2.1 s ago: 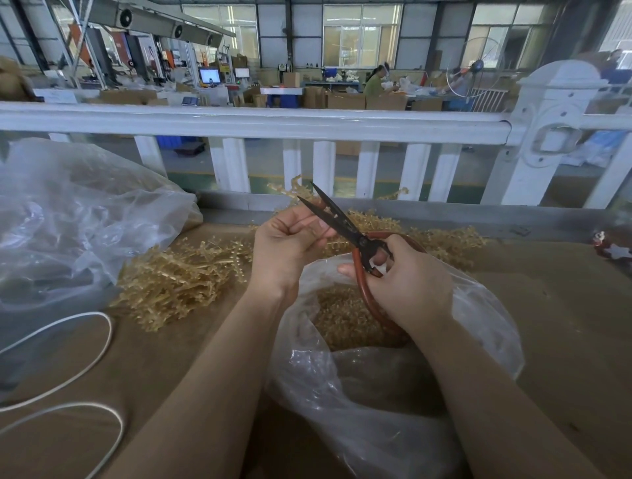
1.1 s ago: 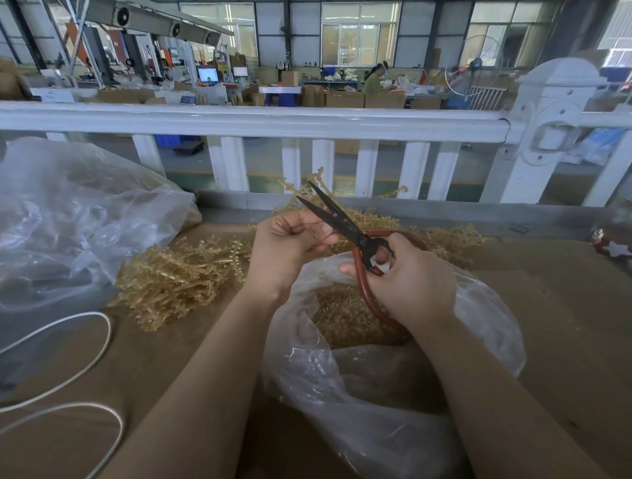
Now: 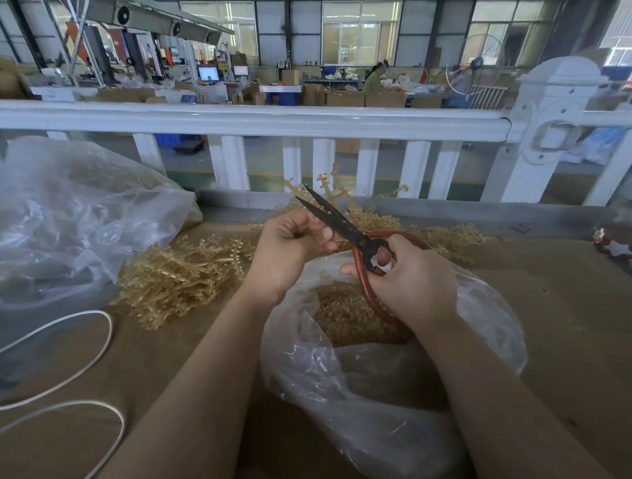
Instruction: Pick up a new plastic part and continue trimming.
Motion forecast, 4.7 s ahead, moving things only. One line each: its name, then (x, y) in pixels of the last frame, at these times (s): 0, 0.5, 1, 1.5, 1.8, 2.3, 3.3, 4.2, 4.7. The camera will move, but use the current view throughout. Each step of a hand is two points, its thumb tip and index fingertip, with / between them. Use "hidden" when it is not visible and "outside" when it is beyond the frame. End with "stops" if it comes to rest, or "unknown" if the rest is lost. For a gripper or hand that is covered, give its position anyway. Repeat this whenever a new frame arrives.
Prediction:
red-handled scissors: (366, 246) (365, 232) (380, 225) (373, 233) (368, 240) (368, 241) (373, 228) (368, 243) (368, 243)
golden plastic sprig: (327, 203) (338, 228) (350, 229) (356, 214) (338, 210) (337, 209) (362, 224) (338, 224) (347, 217)
left hand: (327, 234)/(335, 230) (351, 243)/(353, 240) (352, 232)/(351, 239) (335, 225)/(339, 228) (329, 225)/(341, 226) (330, 221)/(338, 225) (351, 242)/(355, 244) (321, 226)/(330, 224) (325, 225)/(330, 230)
right hand: (342, 266)/(378, 258) (347, 249)/(352, 256) (357, 240)/(361, 252) (345, 250)/(369, 238) (340, 256)/(373, 242) (345, 255)/(376, 248) (355, 243)/(363, 253) (340, 260)/(371, 245) (344, 260)/(381, 258)

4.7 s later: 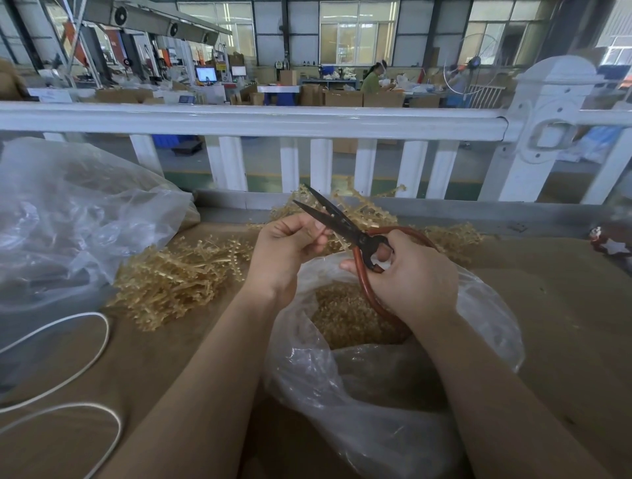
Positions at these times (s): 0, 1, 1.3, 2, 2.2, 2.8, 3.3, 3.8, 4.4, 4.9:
red-handled scissors: (365, 243) (366, 245) (359, 250) (367, 231) (367, 229) (366, 242) (365, 244) (363, 245) (363, 244) (381, 236)
golden plastic sprig: (344, 217) (344, 218) (343, 218) (357, 227) (356, 227) (343, 225) (343, 226) (342, 227) (340, 226) (318, 227)
left hand: (322, 225)/(327, 230) (322, 228)/(327, 233) (309, 228)/(319, 231) (341, 233)/(342, 235) (336, 229)/(339, 228) (321, 227)/(329, 225) (321, 227)/(329, 228) (319, 228)/(330, 231) (318, 226)/(329, 229) (272, 221)/(287, 217)
right hand: (341, 260)/(378, 258) (341, 259)/(375, 255) (341, 258)/(363, 259) (349, 247)/(357, 256) (348, 246)/(357, 253) (342, 253)/(371, 244) (350, 254)/(377, 257) (342, 255)/(372, 251) (341, 257)/(373, 254) (358, 248)/(377, 248)

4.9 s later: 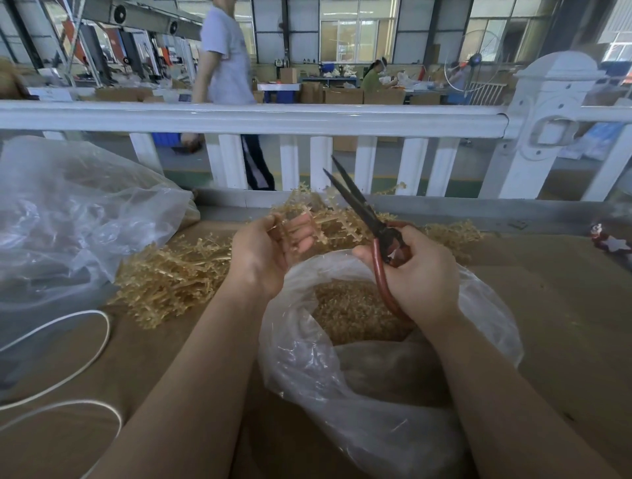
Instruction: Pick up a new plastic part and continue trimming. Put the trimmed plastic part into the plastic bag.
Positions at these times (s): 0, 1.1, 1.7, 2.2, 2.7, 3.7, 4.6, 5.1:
red-handled scissors: (381, 233) (364, 252) (368, 248) (370, 248) (371, 247) (363, 242) (396, 221) (396, 220)
golden plastic sprig: (318, 225) (203, 247) (213, 246) stops
golden plastic sprig: hidden hidden hidden hidden (294, 228) (305, 203) (335, 241) (344, 244)
left hand: (272, 219)/(287, 215) (163, 231)/(167, 231) (308, 259)/(310, 222) (322, 257)/(315, 240) (315, 252)/(311, 253) (320, 216)/(321, 218) (359, 223)/(350, 222) (334, 219)/(334, 218)
right hand: (358, 246)/(377, 246) (347, 261)/(365, 251) (348, 256)/(372, 252) (351, 253)/(372, 245) (352, 254)/(374, 247) (346, 263)/(355, 280) (373, 225)/(368, 255) (366, 239)/(364, 250)

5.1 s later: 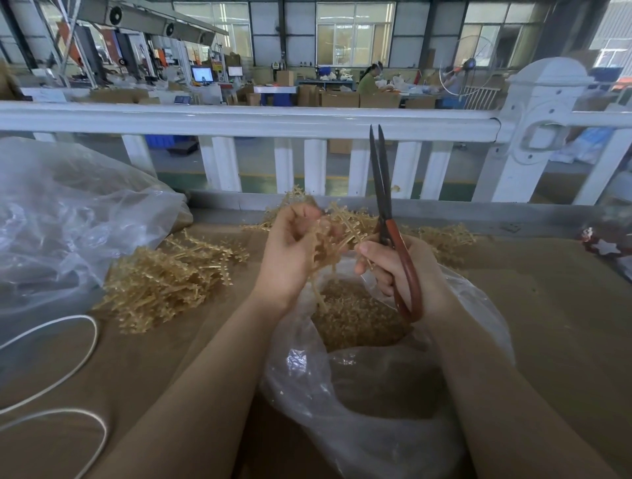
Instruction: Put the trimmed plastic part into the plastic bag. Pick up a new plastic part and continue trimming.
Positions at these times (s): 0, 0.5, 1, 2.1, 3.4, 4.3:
red-handled scissors: (387, 223) (399, 219) (381, 222) (386, 214) (358, 248) (355, 250)
golden plastic sprig: (336, 247) (346, 238) (344, 247) (330, 249) (307, 230) (304, 232)
left hand: (326, 223)/(325, 221) (338, 230)/(338, 232) (345, 256)/(346, 245) (355, 254)/(351, 249) (321, 224)/(330, 232) (319, 236)/(327, 234)
right hand: (357, 242)/(355, 253) (375, 221)/(364, 243) (348, 251)/(353, 246) (352, 245)/(359, 236) (332, 269)/(358, 250) (331, 269)/(353, 249)

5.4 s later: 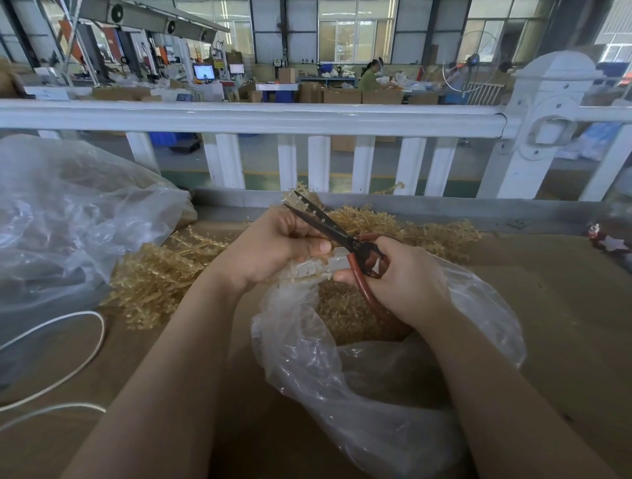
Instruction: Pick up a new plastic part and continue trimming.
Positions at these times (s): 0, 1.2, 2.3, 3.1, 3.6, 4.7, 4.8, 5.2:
red-handled scissors: (359, 249) (359, 248) (360, 248) (365, 243) (364, 244) (375, 224) (366, 230) (415, 205)
golden plastic sprig: (312, 240) (314, 238) (315, 237) (319, 233) (319, 235) (336, 248) (338, 250) (356, 224)
left hand: (328, 249)/(341, 242) (321, 237)/(328, 235) (315, 217)/(321, 219) (323, 219)/(337, 221) (319, 221)/(328, 226) (335, 227)/(343, 234) (339, 227)/(347, 234) (339, 199)/(339, 214)
right hand: (336, 270)/(357, 258) (337, 270)/(361, 259) (345, 259)/(362, 263) (350, 255)/(365, 256) (351, 258)/(366, 264) (353, 244)/(359, 254) (347, 253)/(352, 256) (380, 224)/(378, 235)

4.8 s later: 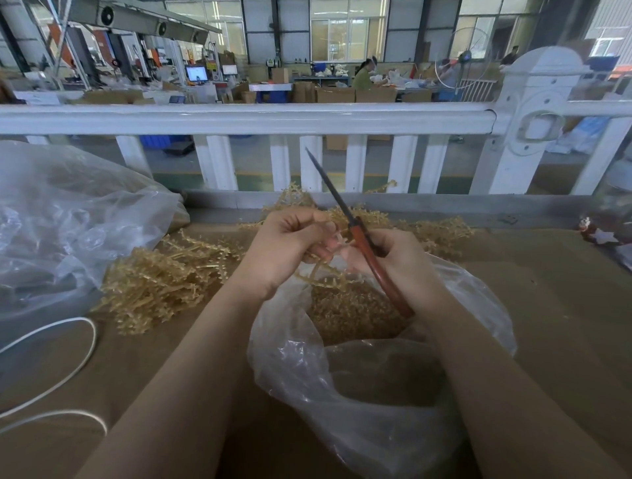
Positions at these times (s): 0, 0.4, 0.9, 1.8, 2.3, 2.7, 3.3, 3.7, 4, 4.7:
red-handled scissors: (357, 229) (405, 203) (406, 202) (372, 215) (353, 241) (352, 241) (353, 241) stops
golden plastic sprig: (329, 250) (347, 224) (341, 217) (308, 210) (286, 202) (283, 197) (280, 195) (285, 199) stops
left hand: (330, 226)/(338, 234) (327, 199)/(330, 213) (349, 236)/(354, 232) (328, 222)/(324, 218) (311, 219)/(307, 210) (310, 222)/(307, 210) (311, 217)/(308, 207) (312, 220)/(314, 217) (312, 221)/(314, 219) (311, 227)/(315, 223)
right hand: (338, 252)/(343, 255) (370, 223)/(369, 234) (370, 217)/(368, 233) (346, 229)/(355, 238) (329, 260)/(346, 239) (327, 258)/(351, 240) (327, 258)/(352, 242) (328, 258)/(356, 244) stops

